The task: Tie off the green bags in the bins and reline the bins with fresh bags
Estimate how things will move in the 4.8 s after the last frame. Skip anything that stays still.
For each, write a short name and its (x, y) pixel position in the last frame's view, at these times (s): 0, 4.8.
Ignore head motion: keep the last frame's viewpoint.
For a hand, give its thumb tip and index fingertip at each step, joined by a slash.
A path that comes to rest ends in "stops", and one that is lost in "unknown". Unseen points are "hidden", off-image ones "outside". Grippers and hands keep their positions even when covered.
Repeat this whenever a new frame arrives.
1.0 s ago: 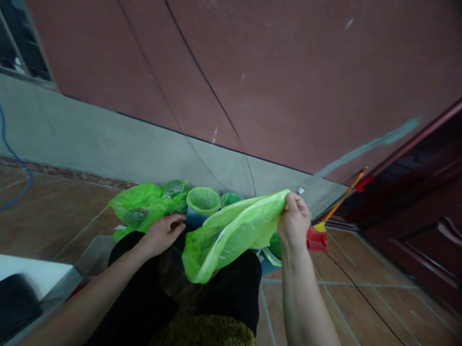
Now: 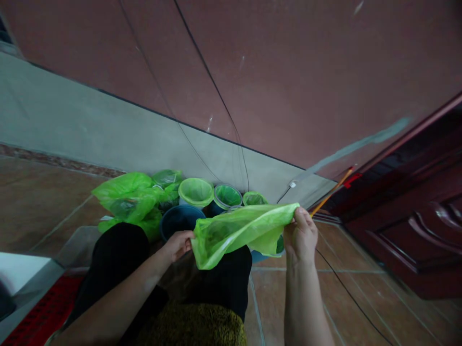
green plastic bin liner: (242, 232) (158, 238)
left hand: (196, 238)/(195, 238) (166, 183)/(168, 179)

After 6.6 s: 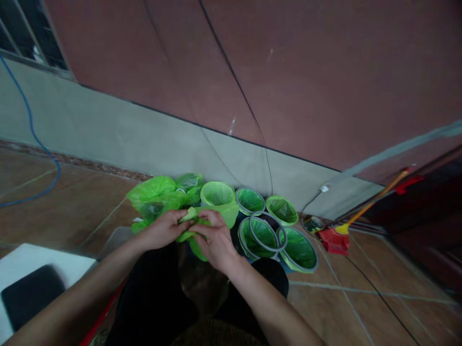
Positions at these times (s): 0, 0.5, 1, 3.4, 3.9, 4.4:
green plastic bin liner: (202, 226) (284, 220) (227, 212) (203, 227) (189, 226) (192, 230)
left hand: (192, 224)/(193, 231) (218, 215)/(221, 211) (207, 222)/(208, 222) (193, 218)/(199, 220) (207, 228)/(210, 230) (210, 238)/(213, 224)
right hand: (193, 236)/(186, 235) (236, 212)/(226, 210) (240, 211)/(241, 189) unknown

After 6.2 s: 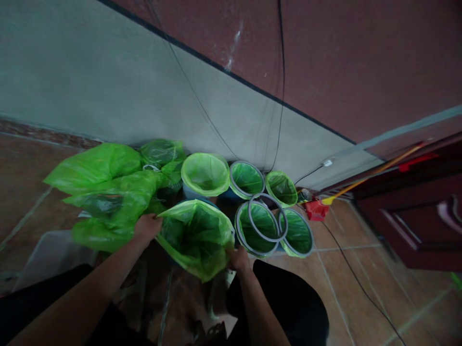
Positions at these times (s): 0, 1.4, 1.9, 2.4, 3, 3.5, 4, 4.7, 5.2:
left hand: (160, 218)/(162, 226) (175, 208)/(176, 214) (171, 211)/(173, 216) (167, 210)/(169, 214) (171, 212)/(174, 217) (178, 212)/(180, 217) unknown
right hand: (231, 243)/(234, 239) (209, 211)/(206, 201) unknown

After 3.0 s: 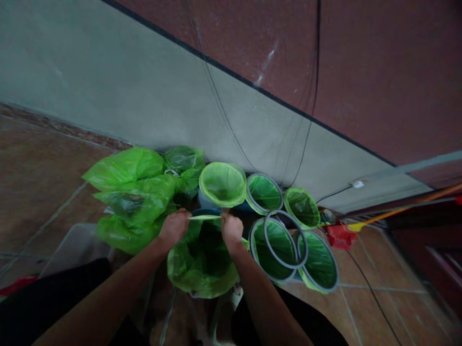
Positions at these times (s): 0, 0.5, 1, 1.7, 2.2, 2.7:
right hand: (224, 219)/(221, 220) (208, 220)/(206, 223) unknown

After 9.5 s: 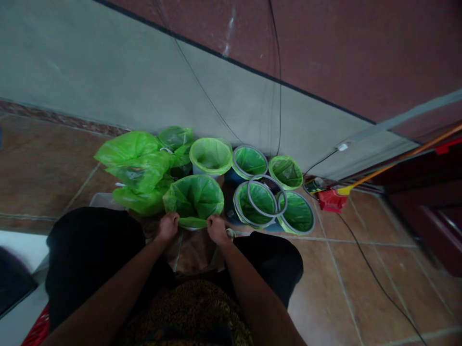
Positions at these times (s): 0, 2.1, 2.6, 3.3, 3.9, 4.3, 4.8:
green plastic bin liner: (193, 201) (193, 203) (198, 205) (196, 207) (198, 207) (200, 208) (194, 209)
right hand: (209, 222)/(205, 225) (180, 226)/(181, 223) (189, 232)/(189, 232) (180, 193)/(178, 193) (176, 193)/(175, 199) (179, 197)/(177, 202) (207, 181)/(210, 174)

